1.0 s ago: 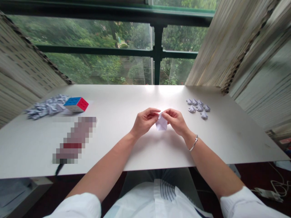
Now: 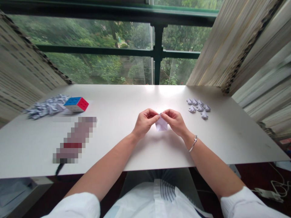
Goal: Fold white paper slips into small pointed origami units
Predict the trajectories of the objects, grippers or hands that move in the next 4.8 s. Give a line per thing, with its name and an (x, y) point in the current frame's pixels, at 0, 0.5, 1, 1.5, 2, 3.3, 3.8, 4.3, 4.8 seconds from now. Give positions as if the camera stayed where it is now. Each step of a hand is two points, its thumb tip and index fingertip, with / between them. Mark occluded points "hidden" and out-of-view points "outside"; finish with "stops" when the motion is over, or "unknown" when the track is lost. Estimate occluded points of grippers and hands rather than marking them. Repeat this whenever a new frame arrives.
left hand: (161, 117)/(157, 116) (161, 117)/(161, 117) (160, 121)/(161, 121) (160, 116)/(158, 118) (158, 114)/(157, 115) (162, 117)/(160, 117) (160, 115)/(158, 116) (161, 115)/(159, 117) (158, 112)/(157, 113)

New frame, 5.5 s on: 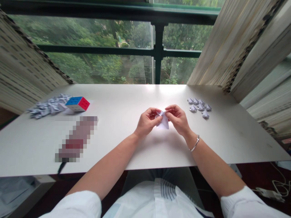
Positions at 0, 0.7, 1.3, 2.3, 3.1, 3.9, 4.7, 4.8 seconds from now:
left hand: (163, 117)/(160, 113) (159, 112)/(154, 107) (159, 113)/(155, 108) (157, 110)/(157, 114) (161, 116)/(157, 115) (163, 117)/(160, 114) (162, 119)/(159, 116) (161, 117)/(158, 114)

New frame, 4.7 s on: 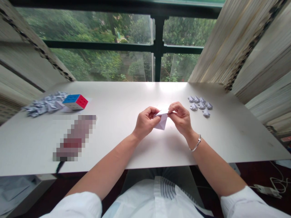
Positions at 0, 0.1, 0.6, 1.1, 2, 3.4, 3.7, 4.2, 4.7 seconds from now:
left hand: (162, 117)/(159, 114) (161, 116)/(158, 113) (160, 112)/(159, 111) (161, 114)/(160, 112) (163, 114)/(160, 115) (163, 115)/(161, 112) (162, 114)/(159, 112) (162, 114)/(159, 116) (160, 112)/(158, 114)
right hand: (167, 113)/(169, 114) (166, 113)/(168, 110) (165, 114)/(164, 111) (163, 112)/(164, 111) (160, 115)/(162, 117) (164, 111)/(167, 112) (164, 113)/(166, 113) stops

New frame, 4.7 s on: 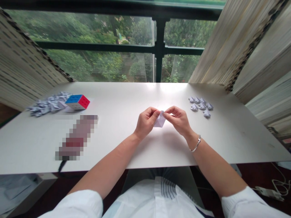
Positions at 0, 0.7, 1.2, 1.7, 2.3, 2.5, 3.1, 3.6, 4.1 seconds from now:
white paper slip being folded: (161, 121) (161, 112) (156, 108) (159, 105) (159, 107) (160, 107) (159, 107) (154, 105) (154, 105)
left hand: (160, 112)/(159, 114) (161, 113)/(157, 107) (156, 109)/(149, 103) (164, 116)/(159, 110) (163, 115)/(160, 114) (163, 115)/(159, 114) (163, 115)/(160, 113) (159, 111)/(158, 109) (161, 113)/(159, 110)
right hand: (163, 114)/(166, 115) (165, 114)/(167, 113) (162, 117)/(163, 117) (165, 114)/(167, 114) (163, 114)/(165, 118) (164, 114)/(165, 118) (163, 114)/(165, 118) (164, 116)/(164, 108) (163, 114)/(163, 115)

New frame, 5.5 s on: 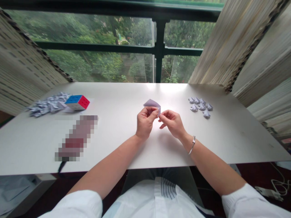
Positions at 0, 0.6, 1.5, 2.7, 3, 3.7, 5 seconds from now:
white paper slip being folded: (153, 105) (155, 107) (159, 107) (158, 106) (158, 106) (159, 107) (156, 108)
left hand: (159, 111)/(156, 110) (159, 111)/(151, 105) (163, 113)/(162, 114) (162, 112)/(161, 112) (160, 110)/(159, 114) (162, 113)/(160, 115) (162, 114)/(160, 116)
right hand: (159, 116)/(160, 118) (160, 115)/(161, 117) (165, 112)/(164, 114) (162, 115)/(164, 114) (163, 116)/(162, 115) (164, 119)/(161, 118) (161, 115)/(162, 119)

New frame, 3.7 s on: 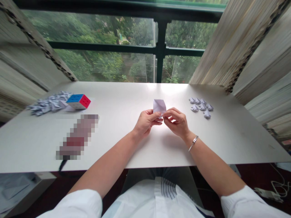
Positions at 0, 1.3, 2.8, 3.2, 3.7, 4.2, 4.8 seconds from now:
white paper slip being folded: (160, 107) (157, 108) (156, 117) (160, 125) (158, 119) stops
left hand: (163, 113)/(161, 115) (163, 114)/(161, 116) (158, 108)/(155, 103) (163, 118)/(161, 119) (161, 113)/(157, 113) (160, 113)/(160, 112) (162, 114)/(160, 114)

